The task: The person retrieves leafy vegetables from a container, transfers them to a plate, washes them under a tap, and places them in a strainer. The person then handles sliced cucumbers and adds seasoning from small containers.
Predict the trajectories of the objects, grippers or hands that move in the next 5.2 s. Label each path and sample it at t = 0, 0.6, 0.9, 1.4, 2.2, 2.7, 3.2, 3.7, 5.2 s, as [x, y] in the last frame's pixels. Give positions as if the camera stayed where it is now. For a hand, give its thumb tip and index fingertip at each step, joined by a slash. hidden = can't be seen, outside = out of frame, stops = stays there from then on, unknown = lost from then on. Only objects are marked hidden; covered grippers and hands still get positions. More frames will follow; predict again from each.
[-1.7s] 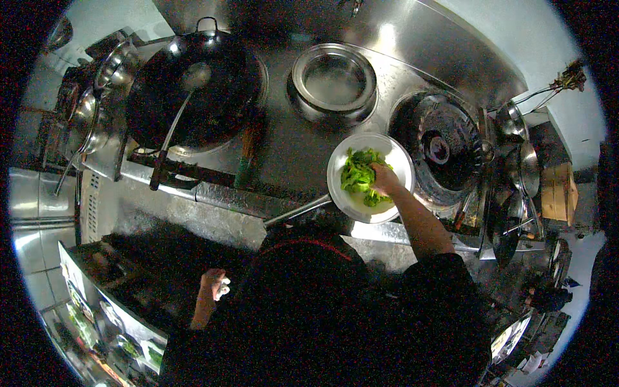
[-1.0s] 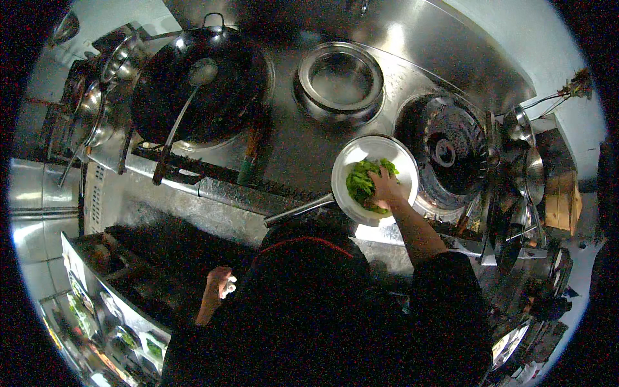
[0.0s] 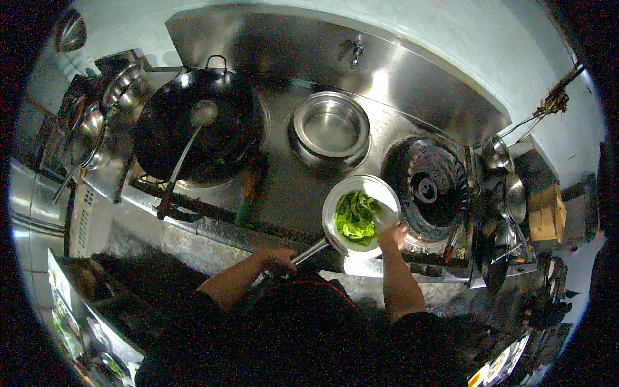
white plastic bowl: [362, 216] [350, 220] [355, 228] [388, 186] [356, 116] [369, 125] [375, 134] [356, 120] [361, 106]
bunch of leafy greens: [356, 216] [348, 220] [354, 228] [384, 185] [340, 116] [328, 119] [337, 118] [327, 113] [339, 105]
long-handled metal strainer: [328, 239] [331, 206] [332, 195] [325, 129] [320, 123] [328, 116] stops
left hand: [295, 272]/[294, 266] [281, 284]/[278, 269] [276, 284]/[272, 270] [302, 215]/[298, 213] [311, 196]/[310, 192] [337, 69]/[331, 71] [366, 66]/[360, 69] [329, 59]/[323, 64] [263, 191]/[261, 194]
right hand: [387, 230]/[399, 224] [382, 223]/[387, 220] [388, 237]/[388, 230] [427, 206]/[423, 204] [377, 114]/[383, 108] [395, 129]/[401, 132] [403, 141]/[406, 143] [380, 140]/[380, 140] [387, 127]/[389, 129]

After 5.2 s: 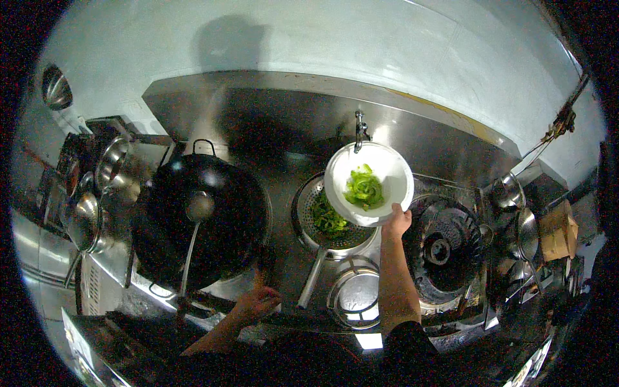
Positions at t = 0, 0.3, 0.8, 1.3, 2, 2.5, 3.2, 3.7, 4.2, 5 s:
white plastic bowl: [368, 184] [364, 185] [327, 189] [303, 168] [294, 190] [306, 192] [339, 187] [340, 188] [335, 192] [330, 188]
crumpled white tissue: hidden [264, 284] hidden hidden hidden hidden hidden [358, 225] hidden hidden
left hand: [278, 300]/[275, 297] [268, 274]/[265, 272] [307, 190]/[300, 185] [285, 185]/[279, 173] [275, 209]/[265, 195] [281, 203]/[273, 201] [313, 204]/[303, 205] [310, 188]/[308, 193] [318, 207]/[313, 208] [311, 202]/[306, 199]
right hand: [397, 205]/[399, 206] [389, 206]/[390, 210] [350, 215]/[347, 212] [345, 174]/[344, 174] [344, 142]/[343, 154] [352, 175]/[352, 177] [365, 216]/[366, 216] [356, 229]/[359, 215] [354, 185]/[350, 185] [327, 194]/[332, 185]

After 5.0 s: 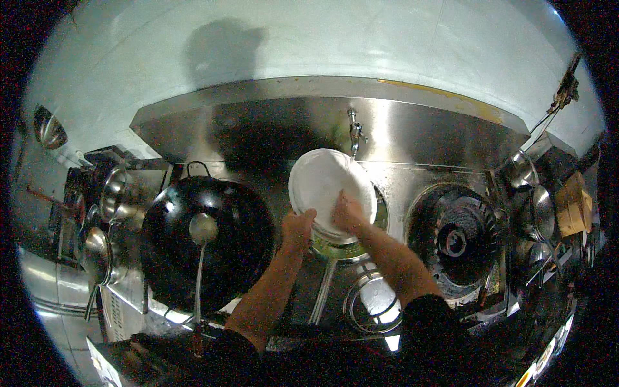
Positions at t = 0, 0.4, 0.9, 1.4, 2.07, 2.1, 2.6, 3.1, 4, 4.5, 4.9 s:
white plastic bowl: [332, 195] [322, 199] [280, 200] [276, 325] [320, 352] [318, 356] [247, 385] outside outside outside outside
bunch of leafy greens: [351, 215] [351, 215] [351, 215] [354, 235] [338, 224] stops
long-handled metal strainer: [340, 244] [340, 244] [340, 244] [350, 226] [339, 212] stops
metal tap handle: [358, 132] [358, 132] [358, 132] [358, 132] [358, 132] [358, 132] [358, 132] [341, 128] hidden hidden hidden
left hand: [313, 214]/[308, 210] [302, 211]/[293, 203] [256, 233]/[245, 212] [263, 352]/[247, 343] [304, 362]/[295, 354] [303, 365]/[293, 356] outside outside outside outside outside
right hand: [330, 201]/[335, 191] [355, 196]/[361, 189] [325, 286]/[329, 282] [341, 282]/[340, 284] [359, 327]/[358, 322] [359, 325]/[358, 319] [378, 256]/[377, 249] [350, 138]/[349, 134] [349, 152]/[351, 152] unknown

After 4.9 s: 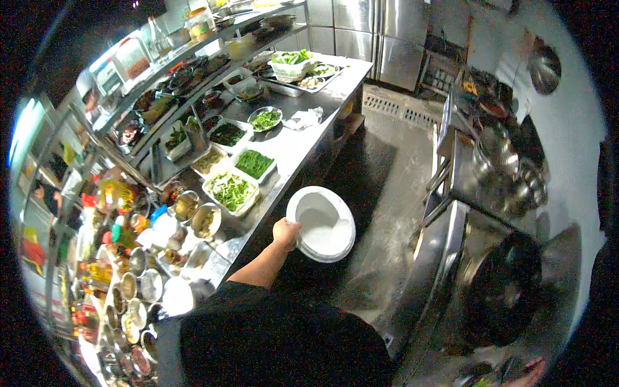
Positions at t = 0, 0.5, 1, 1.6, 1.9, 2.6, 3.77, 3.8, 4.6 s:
white plastic bowl: [321, 223] [303, 143] [290, 135] stops
steel bowl of sliced cucumbers: [323, 71] [323, 71] [323, 71] [323, 71] [323, 71] [323, 71] [336, 67] [337, 67] [322, 94]
crumpled white tissue: hidden hidden [301, 170] [351, 72] [325, 77] hidden [324, 124] [323, 122] [328, 125]
left hand: [300, 226]/[298, 223] [294, 153]/[293, 154] [298, 155]/[300, 162] [354, 71]/[358, 74] [324, 83]/[334, 80] [314, 107]/[321, 95] [320, 118]/[320, 120] stops
right hand: [546, 354]/[548, 346] [452, 237]/[450, 239] [401, 169]/[402, 171] [382, 186]/[385, 187] [384, 195]/[387, 196] [367, 116]/[370, 118] [351, 72]/[351, 72] [353, 72]/[353, 72] [336, 98]/[334, 97]

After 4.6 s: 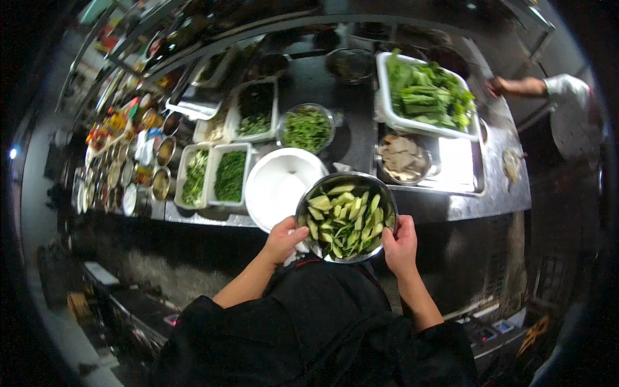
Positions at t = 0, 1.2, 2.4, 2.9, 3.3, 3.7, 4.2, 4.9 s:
steel bowl of sliced cucumbers: [346, 217] [175, 283] [144, 250] [121, 245] [100, 237] [101, 229] [98, 220] [97, 218]
crumpled white tissue: [295, 253] [215, 306] [170, 287] [147, 275] [117, 263] [116, 256] [112, 246] [109, 242]
left hand: [306, 227]/[309, 225] [205, 290]/[206, 287] [162, 274]/[164, 271] [140, 266]/[142, 263] [114, 255]/[115, 253] [111, 248]/[113, 246] [109, 238]/[110, 236] [106, 234]/[108, 232]
right hand: [385, 227]/[389, 221] [205, 281]/[197, 275] [169, 223]/[170, 220] [134, 192]/[136, 188] [130, 161]/[130, 160] [131, 126]/[134, 125] [122, 126]/[126, 125] [121, 142]/[121, 139]

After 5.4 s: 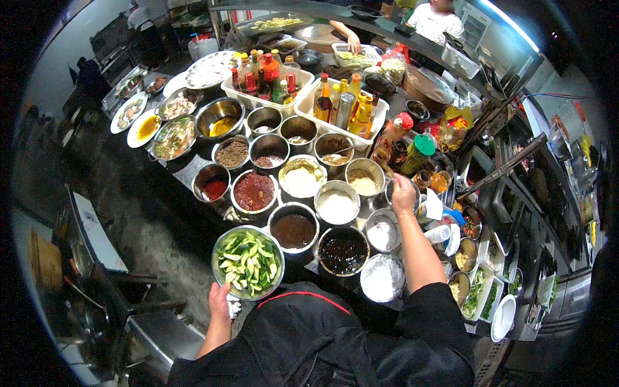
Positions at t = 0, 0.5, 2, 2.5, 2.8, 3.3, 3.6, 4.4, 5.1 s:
steel bowl of sliced cucumbers: [248, 262] [257, 262] [290, 272] [285, 274] [287, 270] [284, 271] [280, 273] [273, 265] [261, 241]
long-handled metal spoon: [389, 172] [405, 182] [345, 279] [352, 275] [328, 282] [350, 273] [349, 273] [354, 277] [352, 272]
crumpled white tissue: [233, 306] [240, 306] [261, 302] [258, 306] [261, 303] [258, 305] [254, 306] [245, 297] [231, 274]
left hand: [226, 284]/[227, 277] [235, 283]/[236, 275] [266, 283]/[264, 283] [263, 287]/[261, 287] [264, 283]/[263, 284] [262, 284]/[261, 284] [258, 287]/[257, 286] [248, 277]/[250, 274] [235, 252]/[237, 248]
right hand: [398, 179]/[398, 173] [416, 186]/[414, 183] [377, 295]/[369, 290] [384, 286]/[376, 283] [366, 297]/[358, 293] [374, 283]/[368, 280] [375, 284]/[369, 281] [377, 280]/[384, 275] [393, 231]/[393, 232]

